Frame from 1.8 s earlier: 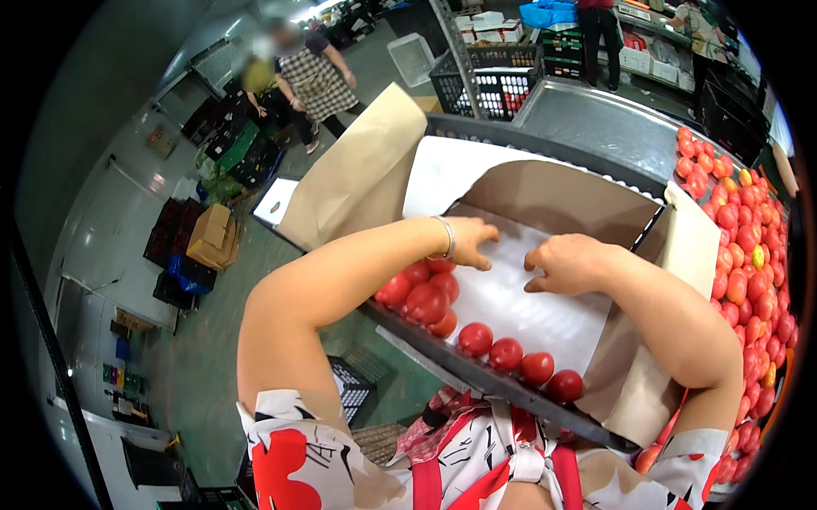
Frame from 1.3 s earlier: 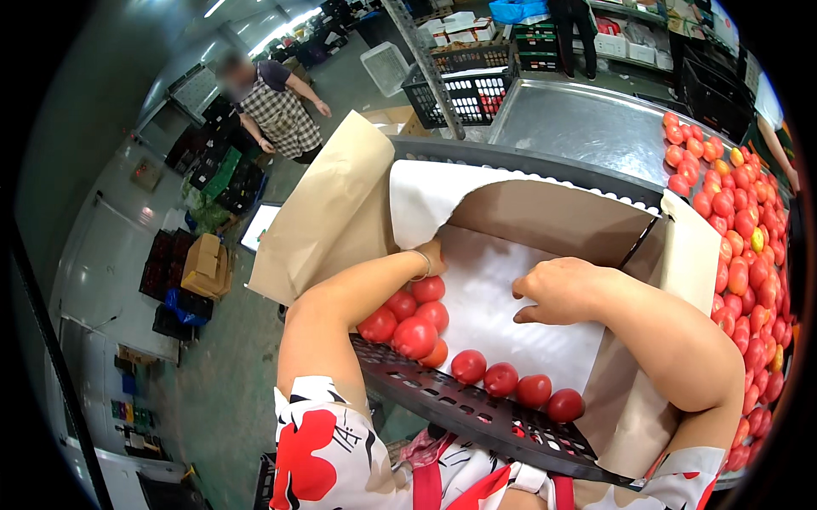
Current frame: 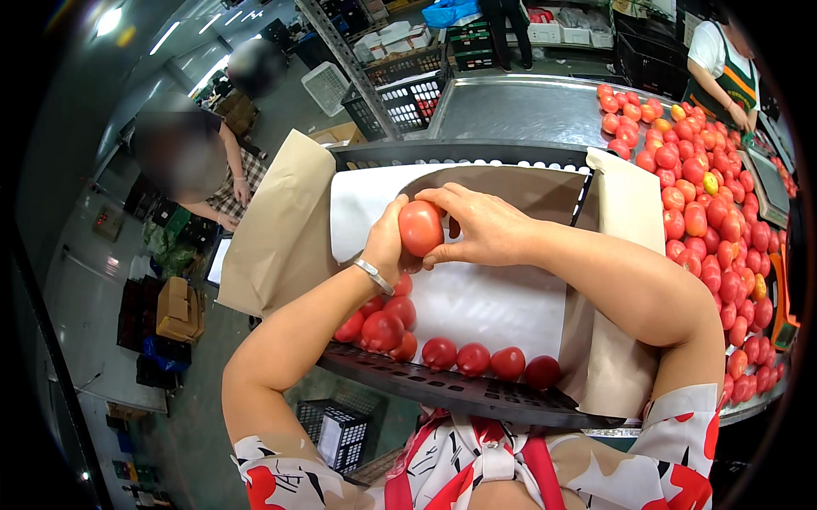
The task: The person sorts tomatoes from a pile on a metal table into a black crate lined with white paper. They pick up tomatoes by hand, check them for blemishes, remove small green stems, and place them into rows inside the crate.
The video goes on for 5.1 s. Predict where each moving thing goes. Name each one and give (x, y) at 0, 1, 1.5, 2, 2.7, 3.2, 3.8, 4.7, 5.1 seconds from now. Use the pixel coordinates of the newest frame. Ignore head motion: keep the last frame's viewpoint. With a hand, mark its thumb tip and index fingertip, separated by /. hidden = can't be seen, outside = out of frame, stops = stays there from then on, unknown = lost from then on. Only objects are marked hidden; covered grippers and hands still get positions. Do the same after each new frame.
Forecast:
red tomato: (420, 227) (437, 213) (440, 216) (439, 208) (435, 191) (430, 184) (442, 198) (229, 391) hidden
left hand: (399, 189)/(431, 213) (431, 192)/(440, 203) (432, 194)/(441, 203) (437, 187)/(441, 189) (405, 169)/(425, 182) (396, 168)/(430, 197) (410, 170)/(435, 207) (228, 392)/(214, 393) outside
right hand: (433, 263)/(423, 202) (432, 256)/(431, 193) (436, 260)/(434, 193) (437, 254)/(427, 175) (436, 227)/(430, 167) (440, 168)/(433, 172) (427, 222)/(438, 178) (458, 251)/(445, 235) (451, 281)/(440, 267)

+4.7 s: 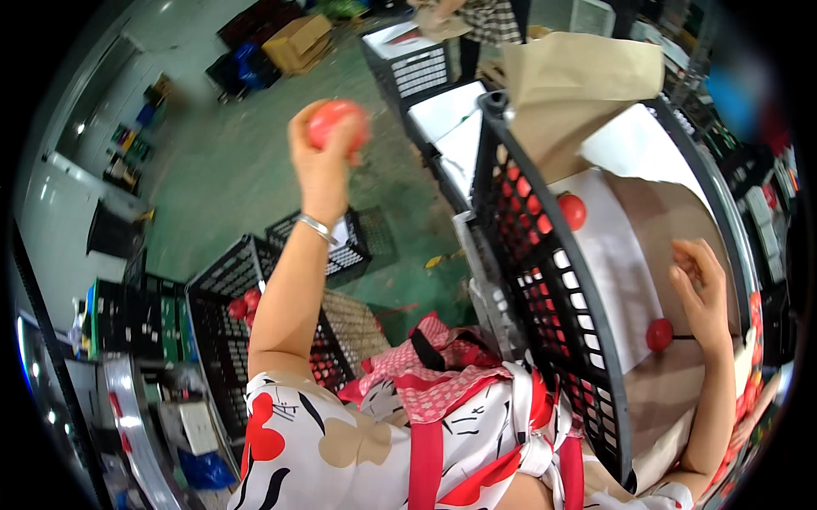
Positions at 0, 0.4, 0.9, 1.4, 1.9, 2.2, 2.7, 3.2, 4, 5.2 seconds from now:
red tomato: (569, 212) (569, 212) (569, 212) (564, 210) (639, 239) (690, 229) (698, 221) (699, 226) (716, 248) (698, 256)
orange-red tomato: (566, 237) (566, 237) (566, 237) (566, 237) (566, 237) (566, 237) (566, 237) (566, 237) (548, 239) (706, 215)
left hand: (349, 126)/(322, 113) (229, 274)/(219, 284) (625, 185)/(648, 156) (557, 223)/(568, 198) (635, 250)/(634, 230) (702, 201)/(675, 232) (696, 175)/(675, 223) (694, 178)/(667, 233) (541, 249)/(542, 225) (704, 177)/(682, 209)
right hand: (675, 270)/(678, 249) (660, 283)/(662, 265) (664, 267)/(668, 257) (658, 264)/(662, 255) (656, 269)/(670, 237) (668, 252)/(700, 204) (684, 233)/(707, 202) (722, 219)/(686, 224) (730, 219)/(704, 220) (682, 243)/(699, 210)

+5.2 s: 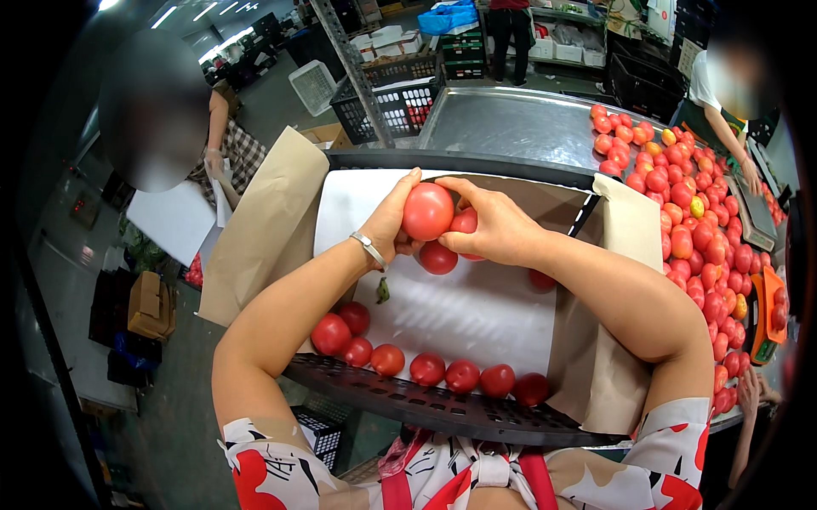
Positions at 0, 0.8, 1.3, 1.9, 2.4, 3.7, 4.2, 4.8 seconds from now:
red tomato: (468, 231) (474, 241) (478, 246) (532, 193) (717, 269) hidden hidden hidden
orange-red tomato: (428, 210) (430, 196) (436, 197) (594, 112) hidden hidden hidden hidden
red tomato: (331, 334) (331, 334) (331, 334) (331, 334) (331, 334) (436, 293) (442, 222) (450, 213)
left hand: (415, 165)/(430, 208) (408, 159)/(443, 203) (411, 177)/(402, 226) (390, 160)/(415, 213) (409, 199)/(412, 226) (436, 303)/(437, 283) (421, 182)/(440, 223) (415, 175)/(445, 234)
right hand: (448, 239)/(442, 189) (436, 205)/(439, 198) (442, 224)/(433, 176) (576, 114)/(502, 100) (736, 258)/(724, 255) (452, 268)/(444, 240) (439, 240)/(432, 182) (446, 182)/(444, 199)

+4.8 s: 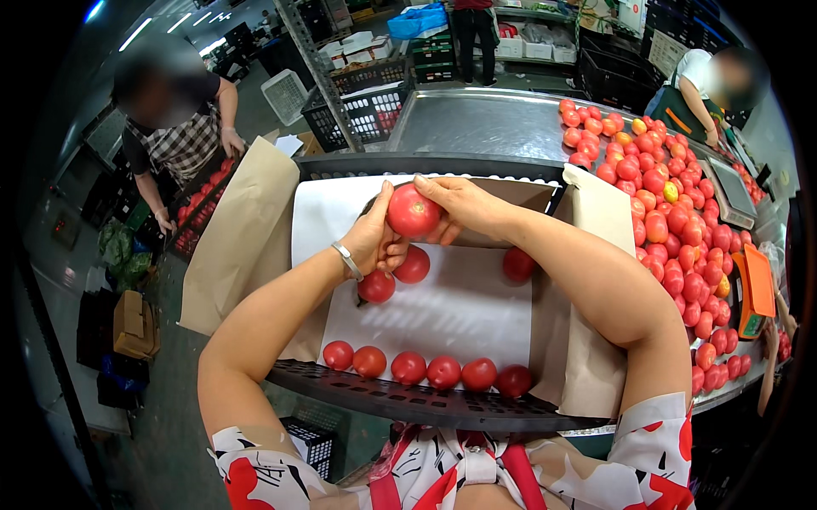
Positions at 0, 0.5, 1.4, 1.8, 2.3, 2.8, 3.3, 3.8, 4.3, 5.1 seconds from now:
red tomato: (414, 210) (432, 195) (450, 174) (452, 202) (448, 225) (451, 222) (666, 224) hidden hidden hidden
large red tomato: (375, 284) (380, 283) (410, 244) (390, 207) (392, 189) (390, 185) (387, 191) (422, 207) (412, 209) (408, 234)
left hand: (382, 178)/(416, 234) (389, 297)/(385, 272) (405, 207)/(425, 246) (366, 172)/(413, 212) (361, 165)/(403, 181) (391, 184)/(395, 169) (370, 173)/(394, 174) (387, 159)/(440, 191) (381, 184)/(398, 167) (382, 176)/(419, 205)
right hand: (412, 183)/(413, 200) (417, 158)/(411, 192) (435, 148)/(423, 153) (424, 188)/(416, 176) (413, 205)/(410, 179) (409, 194)/(406, 175) (674, 199)/(660, 200) (704, 167)/(686, 160) (439, 171)/(414, 206) (404, 273)/(417, 186)

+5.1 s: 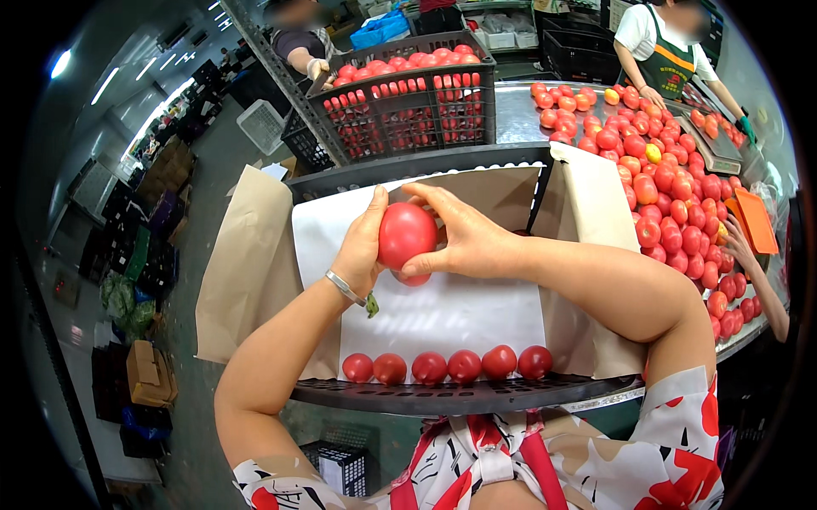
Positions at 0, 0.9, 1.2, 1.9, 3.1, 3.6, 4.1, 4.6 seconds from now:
large red tomato: (406, 236) (418, 236) (421, 238) (420, 201) (681, 242) (449, 241) (398, 234) (399, 237)
left hand: (372, 185)/(412, 207) (424, 213)/(418, 218) (408, 200)/(419, 211) (373, 190)/(405, 218) (427, 244)/(426, 260) (399, 188)/(450, 210) (375, 186)/(400, 194) (374, 192)/(397, 199)
right hand: (409, 274)/(408, 189) (418, 277)/(415, 192) (418, 278)/(413, 190) (410, 233)/(415, 175) (710, 239)/(680, 224) (461, 280)/(445, 185) (400, 279)/(401, 194) (401, 282)/(404, 203)

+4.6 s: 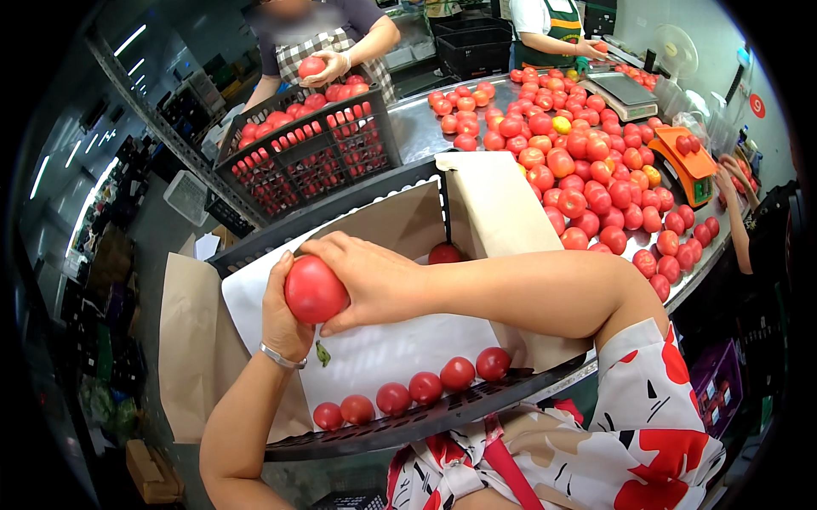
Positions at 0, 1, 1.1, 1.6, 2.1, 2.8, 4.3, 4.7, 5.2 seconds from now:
large red tomato: (317, 288) (326, 281) (325, 281) (322, 278) (324, 275) (322, 282) (319, 267) (320, 269) (319, 256)
left hand: (282, 253)/(307, 252) (303, 256)/(312, 256) (300, 255)/(313, 254) (299, 254)/(321, 253) (294, 256)/(311, 248) (302, 255)/(327, 255) (284, 250)/(320, 247) (277, 250)/(299, 242) (282, 244)/(306, 239)
right hand: (329, 331)/(312, 255) (330, 319)/(327, 249) (331, 318)/(325, 248) (337, 316)/(321, 245) (326, 315)/(327, 250) (340, 319)/(317, 247) (326, 297)/(337, 244) (344, 300)/(324, 237) (331, 271)/(329, 233)

